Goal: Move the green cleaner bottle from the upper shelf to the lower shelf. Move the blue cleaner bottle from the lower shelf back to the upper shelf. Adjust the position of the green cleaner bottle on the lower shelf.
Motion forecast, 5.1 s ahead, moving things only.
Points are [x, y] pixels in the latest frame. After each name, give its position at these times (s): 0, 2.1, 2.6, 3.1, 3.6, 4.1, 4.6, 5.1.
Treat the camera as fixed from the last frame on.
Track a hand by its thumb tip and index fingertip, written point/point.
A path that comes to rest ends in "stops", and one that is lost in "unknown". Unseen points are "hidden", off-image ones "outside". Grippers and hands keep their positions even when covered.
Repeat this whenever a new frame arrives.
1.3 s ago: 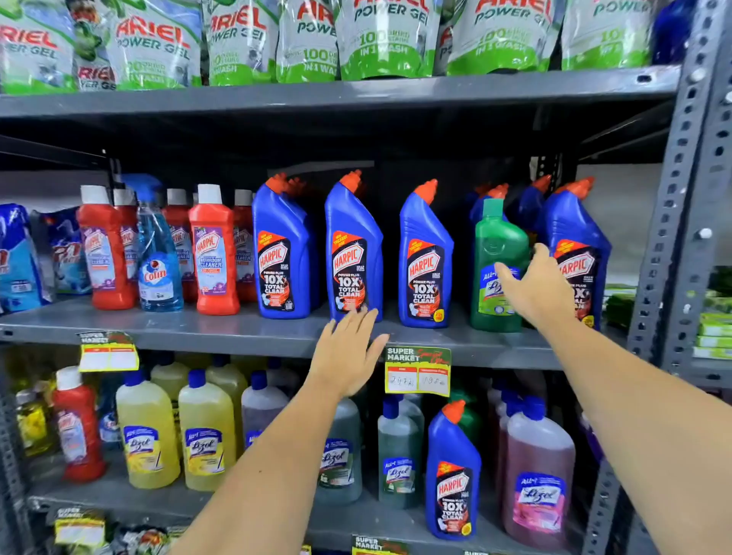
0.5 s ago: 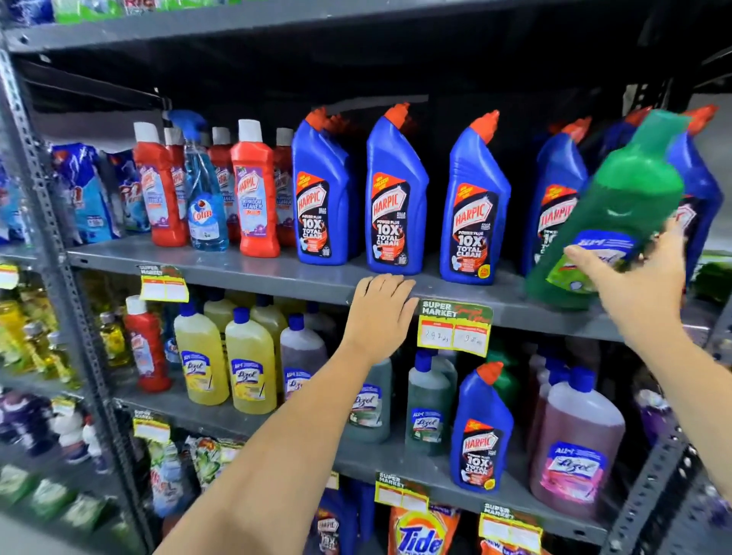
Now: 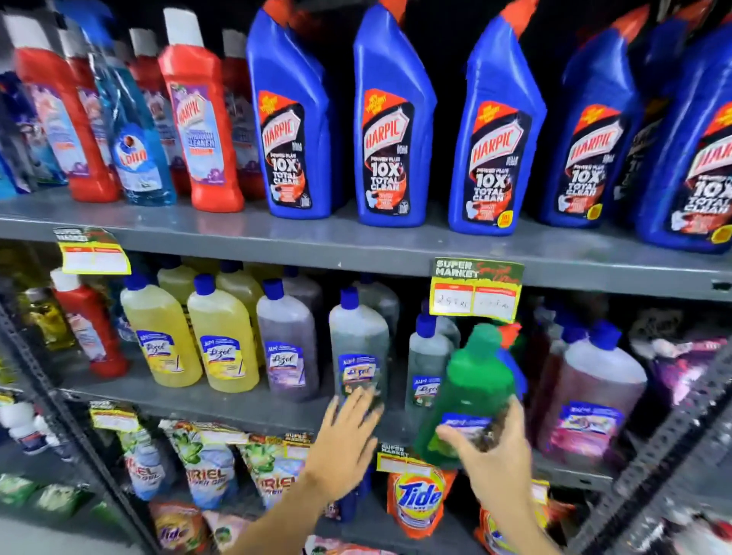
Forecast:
green Lizol cleaner bottle: [469, 395] [423, 377] [423, 377] [423, 377] [423, 377] [423, 377] [423, 377] [416, 373]
blue Harpic cleaner bottle: [514, 368] outside [632, 121] [622, 121] [619, 118] [624, 114] [580, 150] [580, 150]
left hand: [374, 441]/[380, 413] [468, 242]/[463, 218] [469, 261]/[461, 230] [469, 261]/[463, 227] [470, 261]/[461, 229] [471, 260]/[460, 226] [391, 374]/[396, 350] [380, 471]/[370, 446]
right hand: [435, 437]/[478, 390] [576, 246]/[674, 215] [556, 181]/[670, 153] [538, 208]/[661, 145] [537, 202]/[654, 145] [537, 200]/[658, 144] [496, 348]/[517, 328] [387, 386]/[442, 364]

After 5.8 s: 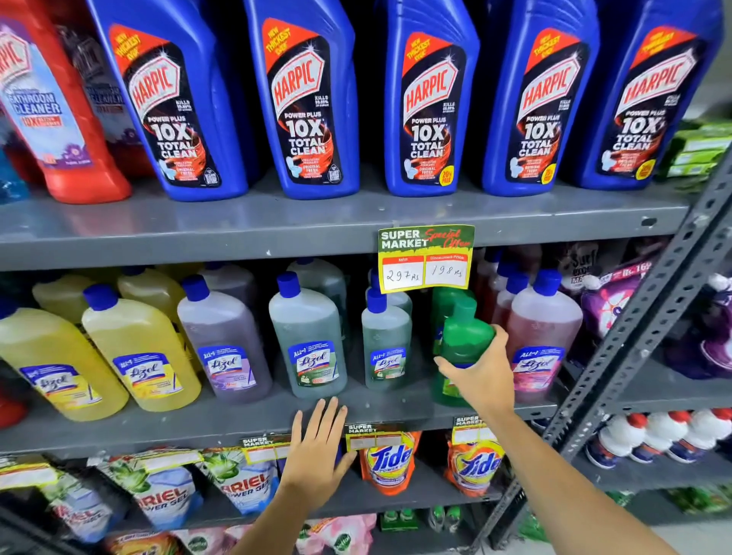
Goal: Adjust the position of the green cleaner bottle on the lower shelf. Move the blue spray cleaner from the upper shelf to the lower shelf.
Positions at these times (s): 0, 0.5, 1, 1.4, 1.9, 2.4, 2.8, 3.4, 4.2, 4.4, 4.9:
blue Colin spray bottle: [9, 183] [9, 183] [9, 183] [9, 183] [9, 183] [9, 183] outside outside outside outside outside
left hand: [352, 453]/[339, 422] [354, 452]/[340, 418] [355, 441]/[341, 400] [212, 357]/[196, 311] outside outside outside outside outside outside/[7, 458] outside/[3, 445]
right hand: [434, 358]/[485, 327] [427, 382]/[470, 354] [434, 396]/[465, 377] [305, 303]/[303, 262] outside outside outside outside outside [2, 415]/[12, 378] [17, 418]/[74, 371]

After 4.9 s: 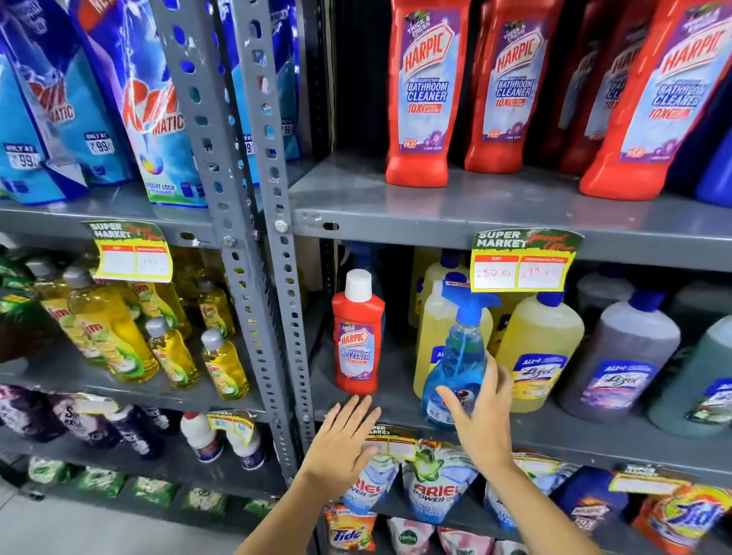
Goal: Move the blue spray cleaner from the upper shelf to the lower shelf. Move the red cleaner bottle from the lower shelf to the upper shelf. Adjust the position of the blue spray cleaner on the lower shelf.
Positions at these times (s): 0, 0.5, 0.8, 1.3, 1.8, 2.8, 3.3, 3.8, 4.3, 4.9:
blue Colin spray bottle: [457, 364] [464, 363] [464, 363] [464, 363] [464, 363] [464, 363] [464, 363] [464, 363] [464, 363] [430, 352]
red Harpic bathroom cleaner bottle: [357, 335] [357, 335] [357, 327] [372, 328] outside [523, 65] [523, 65] [523, 64] [525, 74] [525, 74]
left hand: [377, 443]/[379, 407] [375, 436]/[374, 398] [375, 436]/[374, 397] [380, 433]/[375, 395] [412, 236]/[422, 208] [439, 244]/[431, 197] [440, 244]/[432, 199] [433, 245]/[427, 192] [385, 409]/[381, 366] [373, 429]/[366, 387]
right hand: [440, 389]/[481, 353] [385, 372]/[404, 335] [345, 355]/[377, 312] [362, 361]/[377, 323] [533, 79]/[581, 9] [487, 166]/[525, 113] [493, 168]/[520, 113] [498, 158]/[541, 104] [493, 332]/[493, 316] [428, 376]/[453, 344]

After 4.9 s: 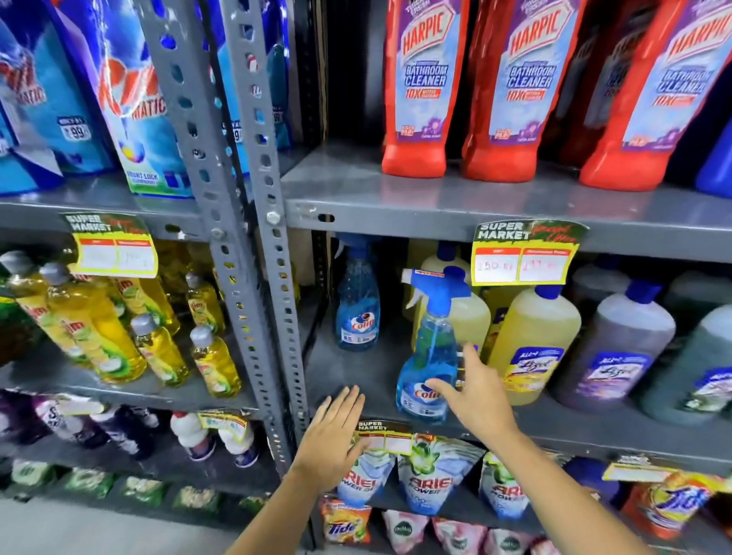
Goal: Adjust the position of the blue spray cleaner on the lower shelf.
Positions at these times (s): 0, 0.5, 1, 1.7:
blue Colin spray bottle: [429, 355] [360, 331] [350, 328] [350, 330]
left hand: [371, 432]/[362, 390] [358, 441]/[355, 399] stops
right hand: [426, 378]/[451, 345] [364, 353]/[385, 325] [352, 352]/[362, 319] [349, 353]/[362, 319]

